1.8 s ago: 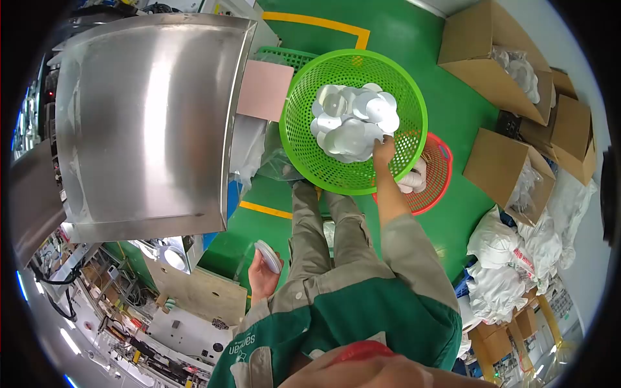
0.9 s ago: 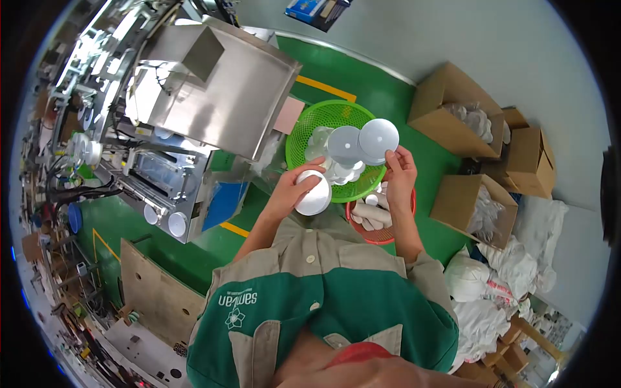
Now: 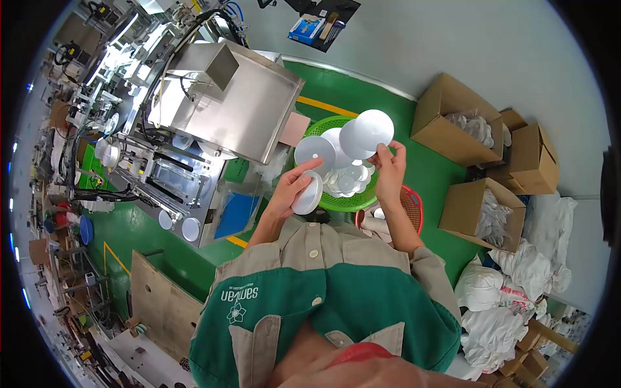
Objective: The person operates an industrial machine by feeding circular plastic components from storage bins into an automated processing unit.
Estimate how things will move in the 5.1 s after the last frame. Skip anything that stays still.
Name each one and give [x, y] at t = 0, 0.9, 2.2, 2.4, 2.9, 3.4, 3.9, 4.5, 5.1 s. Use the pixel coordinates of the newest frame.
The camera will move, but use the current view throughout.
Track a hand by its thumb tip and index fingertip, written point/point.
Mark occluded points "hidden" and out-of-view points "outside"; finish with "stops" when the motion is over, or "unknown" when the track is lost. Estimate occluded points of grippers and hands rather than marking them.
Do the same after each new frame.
stack of white plastic discs: [307, 192] [326, 185] [166, 277] [152, 302] [115, 264] [82, 182] [86, 140] hidden hidden
handful of white plastic discs: [364, 135] [370, 151] hidden hidden hidden hidden hidden hidden hidden
left hand: [311, 178]/[318, 162] [323, 176]/[329, 168] [162, 282]/[167, 277] [151, 308]/[153, 303] [118, 268]/[111, 261] [87, 189]/[79, 174] [86, 152]/[87, 131] [88, 147]/[95, 133] [91, 144]/[90, 127]
right hand: [381, 147]/[384, 144] [386, 156]/[384, 157] [167, 276]/[167, 271] [151, 298]/[154, 296] [113, 263]/[117, 261] [102, 208]/[105, 205] [106, 212]/[109, 208] [106, 213]/[109, 209] [111, 216]/[114, 213]

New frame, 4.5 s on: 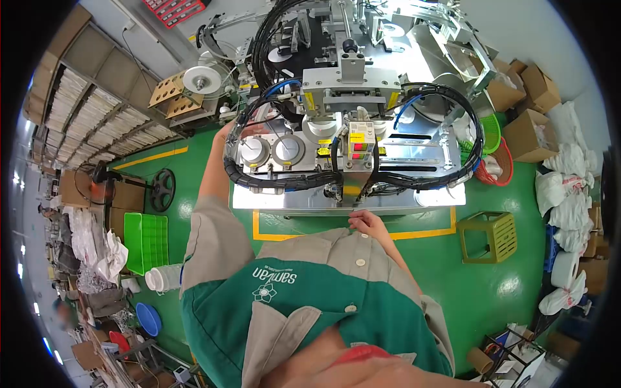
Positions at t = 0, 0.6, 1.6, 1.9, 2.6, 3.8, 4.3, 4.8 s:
stack of white plastic discs: hidden hidden [462, 201] [459, 180] [447, 184] [454, 157] [450, 153] [454, 165]
left hand: [260, 130]/[266, 110] [254, 130]/[256, 97] [432, 209]/[429, 217] [454, 175]/[461, 174] [448, 184]/[443, 179] [450, 156]/[448, 157] [449, 150]/[445, 150] [460, 162]/[451, 163]
right hand: [355, 221]/[351, 216] [365, 222]/[362, 218] [464, 201]/[465, 201] [466, 180]/[465, 177] [460, 179]/[456, 175] [461, 155]/[452, 146] [458, 153]/[454, 143] [462, 164]/[455, 156]

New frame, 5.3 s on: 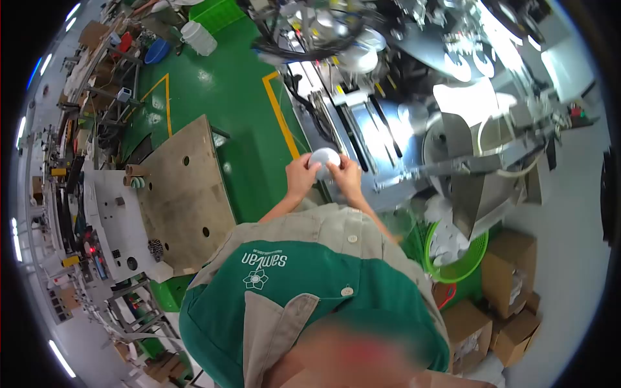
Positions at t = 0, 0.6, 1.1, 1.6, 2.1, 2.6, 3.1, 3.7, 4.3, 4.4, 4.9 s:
stack of white plastic discs: [324, 163] [262, 11] outside outside hidden hidden hidden hidden hidden hidden hidden
stack of white plastic discs: [330, 162] [330, 162] [330, 162] [330, 162] [330, 162] [330, 162] [329, 179] [410, 178] [399, 135] [397, 132] [388, 136]
left hand: [319, 166]/[316, 158] [260, 13]/[262, 12] outside outside [277, 20]/[279, 17] [322, 162]/[315, 164] [322, 172]/[316, 171] [388, 162]/[400, 163] [369, 125]/[383, 130] [370, 124]/[382, 127] [370, 126]/[378, 137]
right hand: [328, 164]/[333, 161] [324, 176]/[327, 177] [320, 165]/[322, 168] [323, 166]/[325, 167] [319, 203]/[328, 201] [332, 207]/[337, 204] [412, 256]/[416, 248] [406, 176]/[409, 172] [410, 142]/[410, 143] [408, 141]/[409, 141] [386, 139]/[387, 136]

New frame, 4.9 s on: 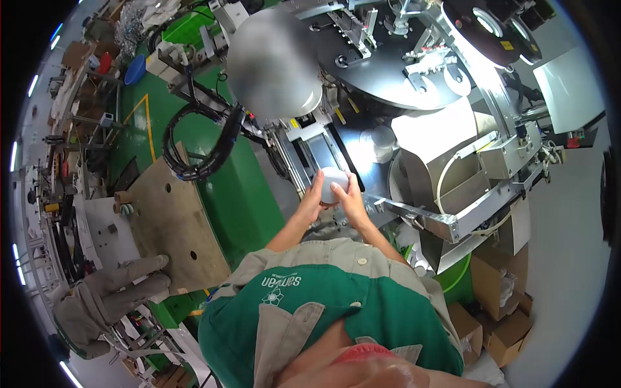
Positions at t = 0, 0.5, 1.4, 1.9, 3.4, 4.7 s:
stack of white plastic discs: [332, 185] [337, 184] [313, 241] [212, 178] hidden hidden
left hand: [317, 172]/[331, 177] [329, 173]/[331, 175] [309, 239]/[306, 229] [213, 183]/[211, 176] [210, 81]/[213, 81] [374, 142]/[374, 127]
right hand: [334, 184]/[339, 177] [337, 193]/[341, 177] [319, 234]/[322, 221] [246, 200]/[257, 178] [278, 215]/[283, 209] [380, 249]/[383, 239]

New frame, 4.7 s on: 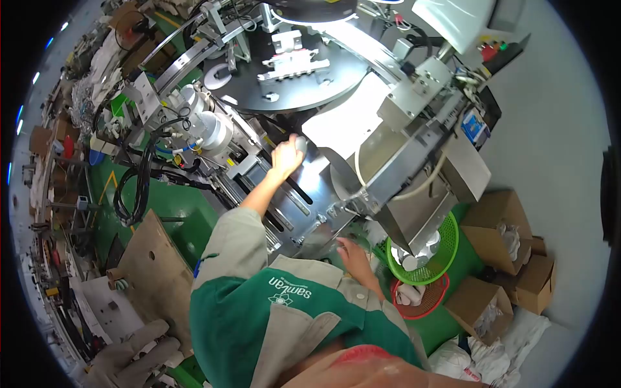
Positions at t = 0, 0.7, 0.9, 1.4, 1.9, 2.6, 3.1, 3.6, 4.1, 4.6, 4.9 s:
stack of white plastic discs: [300, 146] [288, 172] [299, 170] [304, 159] [308, 166] hidden hidden hidden hidden hidden hidden
handful of white plastic discs: hidden hidden hidden hidden hidden hidden hidden [428, 239] [444, 245] [463, 289] [466, 298]
olive green plastic stool: hidden hidden hidden hidden hidden [379, 339] [383, 339] [390, 325] hidden hidden hidden
left hand: [299, 152]/[296, 139] [279, 162]/[290, 161] [290, 163]/[299, 164] [302, 162]/[299, 157] [276, 189]/[273, 180] [394, 287]/[396, 284] [408, 279]/[407, 275] [428, 237]/[432, 230] [439, 244]/[436, 242] [454, 297]/[453, 283] [456, 303]/[455, 289]
right hand: [339, 249]/[340, 239] [298, 186]/[298, 169] [301, 181]/[306, 167] [312, 203]/[322, 188] [370, 276]/[371, 271] [378, 344]/[378, 342] [390, 333]/[389, 332] [390, 330]/[389, 328] [451, 285]/[450, 282] [472, 289]/[475, 283] [487, 301]/[490, 295]

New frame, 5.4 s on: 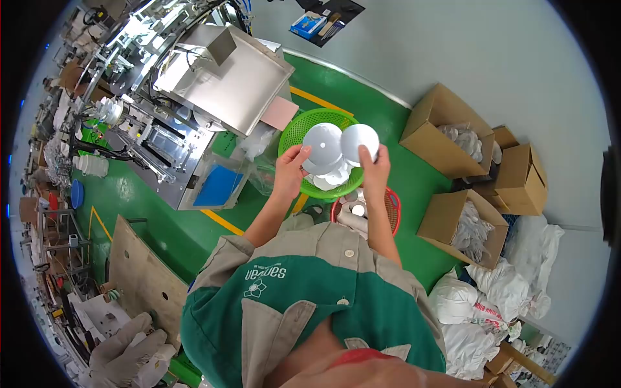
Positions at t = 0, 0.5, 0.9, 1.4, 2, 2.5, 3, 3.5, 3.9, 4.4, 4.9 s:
handful of white plastic discs: [340, 145] [329, 142] [343, 137] [274, 156] [172, 152] [162, 150] [250, 163] hidden hidden hidden hidden
olive green plastic stool: hidden hidden hidden hidden hidden hidden hidden [332, 275] [349, 255] stops
long strung roll of white discs: [353, 221] [353, 221] [353, 221] [353, 221] [353, 221] [353, 221] [353, 221] [353, 221] [363, 219] stops
left hand: [307, 148]/[310, 147] [307, 142]/[310, 140] [299, 135]/[301, 132] [257, 158]/[252, 150] [154, 163]/[152, 152] [149, 156]/[151, 148] [242, 160]/[247, 156] [327, 198]/[327, 198] [336, 221]/[336, 221] [349, 211]/[349, 216] [363, 223]/[360, 224]
right hand: [361, 148]/[367, 146] [333, 144]/[343, 141] [375, 136]/[380, 132] [292, 158]/[301, 141] [186, 146]/[195, 133] [172, 146]/[180, 133] [259, 170]/[266, 160] [353, 239]/[356, 236] [357, 204]/[358, 207] [358, 226]/[359, 222] [366, 222]/[362, 216]

